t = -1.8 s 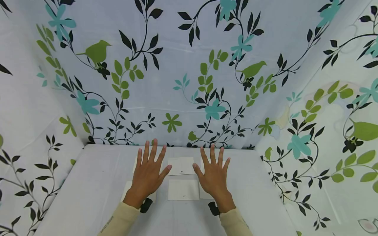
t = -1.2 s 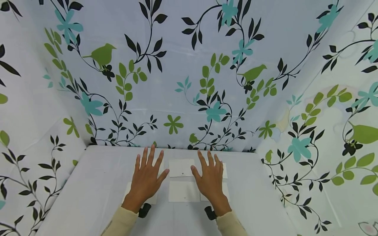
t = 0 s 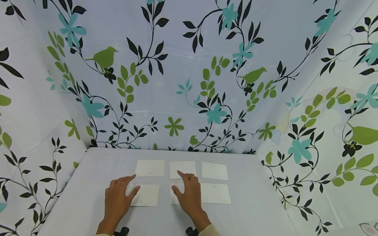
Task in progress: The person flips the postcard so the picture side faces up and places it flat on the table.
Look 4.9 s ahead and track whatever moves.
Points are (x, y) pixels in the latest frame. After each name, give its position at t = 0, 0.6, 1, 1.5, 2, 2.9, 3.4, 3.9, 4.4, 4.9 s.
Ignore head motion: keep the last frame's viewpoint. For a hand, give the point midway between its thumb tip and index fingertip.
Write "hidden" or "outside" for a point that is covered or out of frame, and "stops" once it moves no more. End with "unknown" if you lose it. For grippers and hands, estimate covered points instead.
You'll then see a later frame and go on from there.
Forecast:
left hand: (135, 181) (128, 188) (125, 189) (126, 191) (127, 193) (127, 195) (127, 194) (124, 193) stops
right hand: (172, 178) (162, 185) (159, 188) (156, 194) (154, 198) (155, 194) (153, 195) (154, 194) stops

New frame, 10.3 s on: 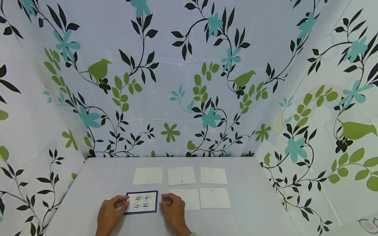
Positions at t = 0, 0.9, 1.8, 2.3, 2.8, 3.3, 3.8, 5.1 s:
left hand: (125, 200) (145, 197) (158, 198) (164, 199) (166, 201) (166, 201) (166, 202) (162, 197)
right hand: (158, 199) (173, 195) (188, 195) (193, 197) (193, 198) (193, 196) stops

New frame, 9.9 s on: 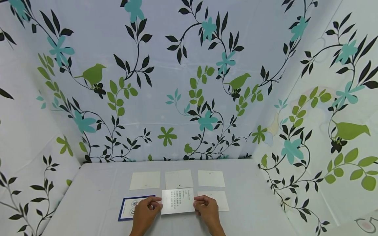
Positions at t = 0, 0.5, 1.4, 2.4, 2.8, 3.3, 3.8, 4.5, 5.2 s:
left hand: (159, 202) (159, 203) (158, 205) (160, 204) (163, 204) (169, 202) (174, 200) (181, 199) (188, 199)
right hand: (191, 201) (191, 202) (191, 204) (193, 204) (195, 203) (196, 202) (199, 202) (203, 201) (206, 200)

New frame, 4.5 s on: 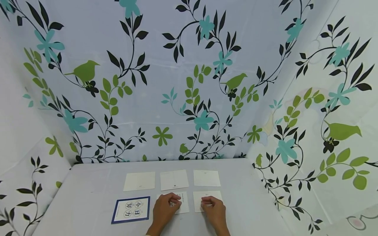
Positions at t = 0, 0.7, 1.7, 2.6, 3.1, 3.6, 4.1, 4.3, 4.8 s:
left hand: (177, 199) (183, 199) (189, 200) (191, 202) (191, 202) (191, 201) (192, 199) stops
right hand: (199, 201) (202, 200) (214, 199) (216, 200) (219, 199) stops

